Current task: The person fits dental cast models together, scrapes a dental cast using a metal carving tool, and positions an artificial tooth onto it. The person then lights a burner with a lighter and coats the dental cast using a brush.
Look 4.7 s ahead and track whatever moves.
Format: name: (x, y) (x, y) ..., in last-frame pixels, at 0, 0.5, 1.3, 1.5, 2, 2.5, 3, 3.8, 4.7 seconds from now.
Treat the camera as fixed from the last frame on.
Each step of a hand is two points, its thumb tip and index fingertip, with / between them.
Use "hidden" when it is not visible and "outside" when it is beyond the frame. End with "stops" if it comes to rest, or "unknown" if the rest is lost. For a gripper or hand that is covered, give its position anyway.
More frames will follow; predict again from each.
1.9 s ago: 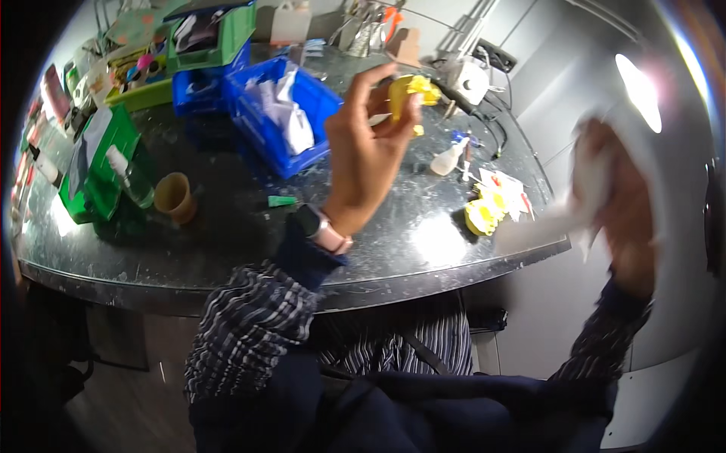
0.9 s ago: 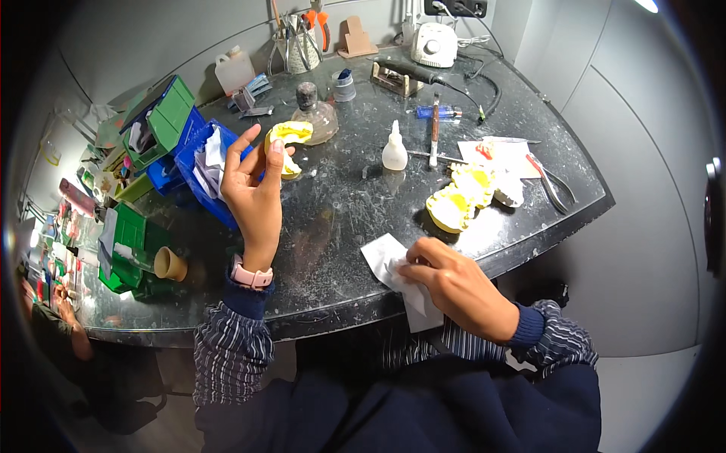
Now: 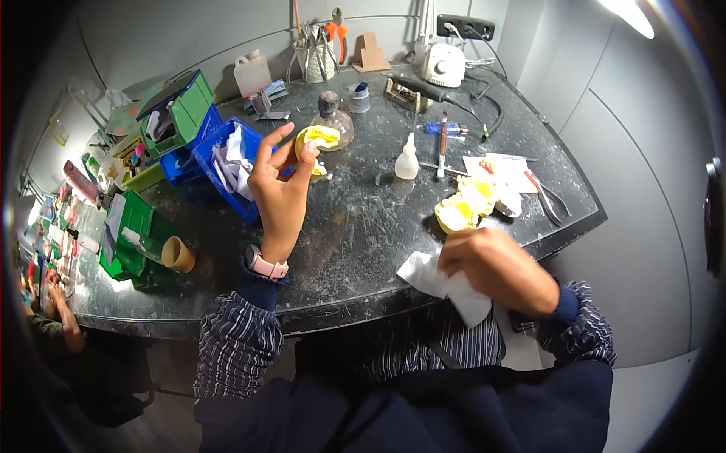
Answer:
white paper tissue: (445, 281) (334, 203) stops
yellow horseshoe-shaped lower dental cast: (314, 145) (284, 128) (486, 249) (511, 244) (546, 220) (543, 218) (541, 216) (554, 231) (568, 231)
yellow upper dental cast: (456, 215) (456, 215) (456, 215) (456, 215) (454, 221) (479, 228) (468, 238) (436, 216) (451, 206)
left hand: (312, 143)/(295, 123) (275, 135)/(262, 117) (462, 193)/(454, 167) (437, 191)/(430, 186) (449, 222)/(442, 203) (458, 240)/(472, 203) (452, 242)/(460, 218) (402, 198)/(423, 209) (453, 198)/(410, 188)
right hand: (464, 269)/(455, 270) (403, 143)/(376, 122) (523, 239)/(467, 218) (543, 238)/(499, 212) (575, 227)/(544, 196) unknown

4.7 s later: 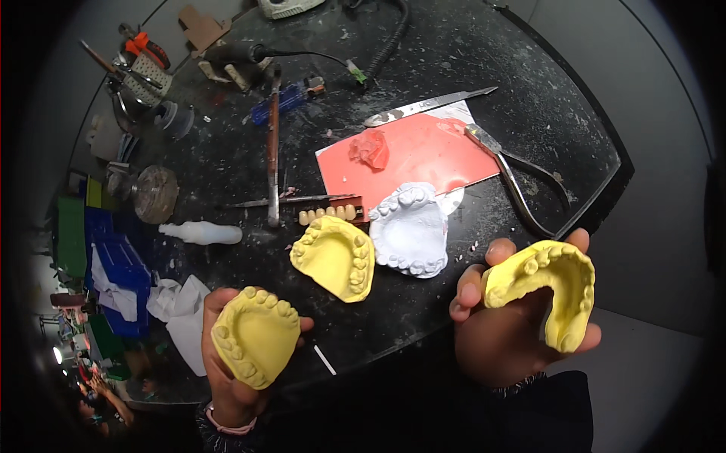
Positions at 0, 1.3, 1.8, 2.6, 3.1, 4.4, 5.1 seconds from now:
yellow horseshoe-shaped lower dental cast: (547, 279) (330, 363) (335, 386) (332, 412) (322, 390) (331, 368) (338, 372)
yellow upper dental cast: (256, 336) (267, 369) (269, 403) (276, 419) (270, 391) (272, 376) (263, 379)
left hand: (235, 350)/(229, 278) (302, 417)/(259, 323) (280, 428)/(250, 392) (289, 446)/(252, 396) (263, 426)/(276, 306) (295, 387)/(270, 308) (269, 396)/(280, 293)
right hand: (601, 331)/(580, 216) (326, 408)/(317, 375) (343, 402)/(329, 411) (327, 411)/(334, 443) (315, 421)/(318, 400) (322, 409)/(335, 317) (323, 386)/(336, 376)

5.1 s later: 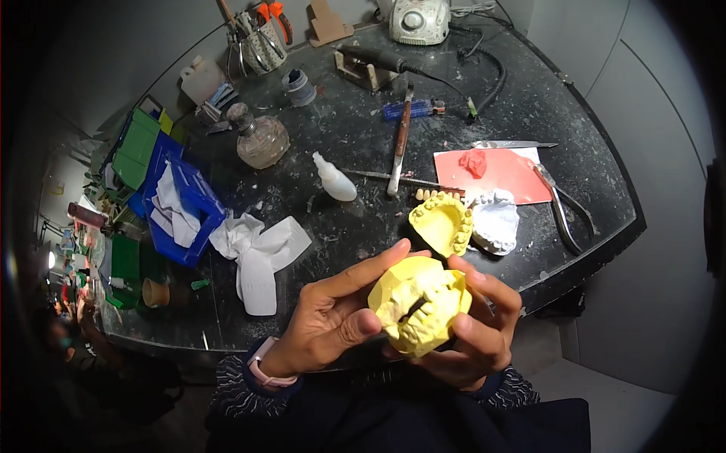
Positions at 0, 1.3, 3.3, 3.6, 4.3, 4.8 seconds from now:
yellow horseshoe-shaped lower dental cast: (433, 317) (418, 347) (369, 339) (247, 227) (258, 228) (258, 243)
yellow upper dental cast: (403, 290) (393, 317) (365, 308) (226, 199) (241, 202) (244, 215)
yellow upper dental cast: (441, 223) (441, 223) (441, 223) (441, 223) (430, 208) (333, 100)
left hand: (384, 319)/(402, 240) (400, 383)/(394, 287) (374, 365)/(371, 279) (264, 277)/(209, 165) (276, 244)/(230, 172) (278, 251)/(227, 187)
right hand: (399, 341)/(448, 308) (401, 337)/(398, 367) (434, 350)/(512, 257) (473, 263)/(521, 194) (459, 226)/(440, 117) (366, 111)/(326, 53)

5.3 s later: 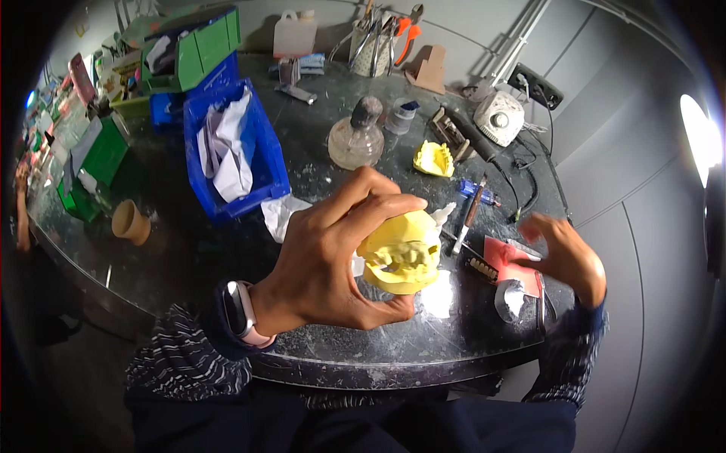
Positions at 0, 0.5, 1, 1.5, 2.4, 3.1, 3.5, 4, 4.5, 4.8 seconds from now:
yellow horseshoe-shaped lower dental cast: (402, 272) (393, 253) (373, 203) (395, 218) (422, 263) (413, 270) (410, 290) (413, 312) (409, 310) (413, 318)
yellow upper dental cast: (399, 238) (394, 223) (366, 174) (386, 198) (416, 242) (413, 236) (412, 259) (409, 285) (406, 280) (412, 289)
yellow upper dental cast: (433, 160) (433, 160) (433, 160) (424, 158) (203, 121) (212, 144) stops
white dental cast: (512, 300) (511, 297) (500, 178) (440, 157) (210, 107) (214, 121) stops
left hand: (404, 279)/(418, 203) (401, 269)/(412, 194) (375, 208)/(368, 168) (410, 229)/(389, 178) (422, 283)/(426, 218) (420, 289)/(429, 209) (403, 309)/(425, 232) (398, 331)/(421, 253) (406, 321)/(420, 246) (416, 329)/(420, 256)
right hand: (514, 257)/(523, 228) (502, 323)/(515, 268) (491, 201)/(491, 142) (435, 179)/(421, 136) (217, 136)/(200, 95) (400, 200)/(378, 73) (432, 309)/(429, 231) (426, 315)/(432, 256) (426, 323)/(424, 253) (429, 328)/(423, 260)

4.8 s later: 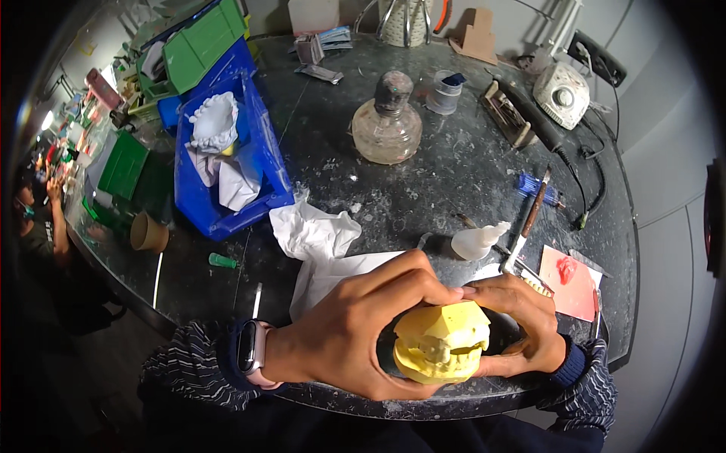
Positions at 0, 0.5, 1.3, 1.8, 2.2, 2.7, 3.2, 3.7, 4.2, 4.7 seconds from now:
yellow horseshoe-shaped lower dental cast: (438, 362) (434, 372) (438, 375) (437, 386) (437, 390) (430, 390) (448, 375) (462, 381) (456, 381) (435, 369)
yellow upper dental cast: (444, 327) (446, 338) (452, 342) (459, 355) (464, 365) (455, 366) (462, 332) (457, 339) (454, 340) (436, 325)
left hand: (439, 375)/(457, 292) (442, 375)/(450, 309) (454, 376)/(472, 306) (456, 368)/(490, 315) (457, 360)/(494, 323) (450, 364)/(496, 326) (434, 395)/(471, 293) (421, 399)/(449, 300) (416, 402)/(445, 302) (437, 389)/(465, 282)
right hand: (458, 368)/(463, 291) (458, 376)/(460, 298) (460, 368)/(461, 286) (457, 355)/(462, 288) (456, 357)/(459, 296) (449, 368)/(452, 292) (452, 384)/(483, 283) (443, 392)/(482, 298) (442, 395)/(479, 304) (458, 387)/(467, 294)

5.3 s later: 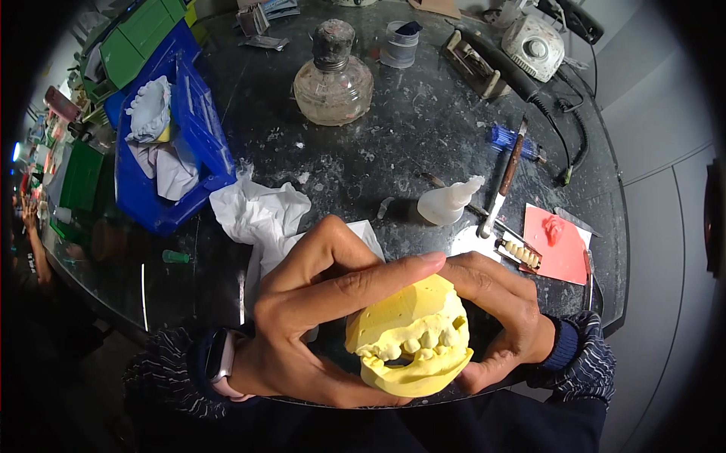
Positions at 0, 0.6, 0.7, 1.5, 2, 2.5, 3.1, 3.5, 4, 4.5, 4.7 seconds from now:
yellow horseshoe-shaped lower dental cast: (417, 369) (453, 308) (473, 309) (432, 322) stops
yellow upper dental cast: (408, 317) (413, 275) (392, 267) (364, 266) (365, 264) (361, 265) (377, 296) (368, 304) (346, 286) stops
thin metal carving tool: (488, 217) (488, 217) (488, 217) (488, 217) (488, 217) (516, 193) (648, 217) (640, 221) (550, 235) (533, 238) (526, 236)
wooden-handled wax knife: (507, 173) (507, 173) (507, 173) (507, 173) (507, 173) (499, 166) (487, 165) stops
left hand: (417, 386)/(423, 264) (401, 301)/(413, 217) (364, 269)/(393, 201) (285, 220)/(375, 192) (396, 331)/(361, 185) (397, 324)/(364, 196) (420, 342)/(392, 245) (424, 347)/(381, 247) (410, 335)/(344, 221) (406, 334)/(349, 227) (406, 332)/(350, 227)
right hand: (438, 362)/(426, 260) (448, 317)/(457, 230) (464, 317)/(476, 230) (462, 337)/(481, 304) (505, 236)/(501, 219) (520, 202)/(522, 191) (656, 214)/(646, 176) (615, 221)/(600, 211) (512, 211)/(519, 204) (497, 215)/(506, 206) (498, 223)/(502, 210)

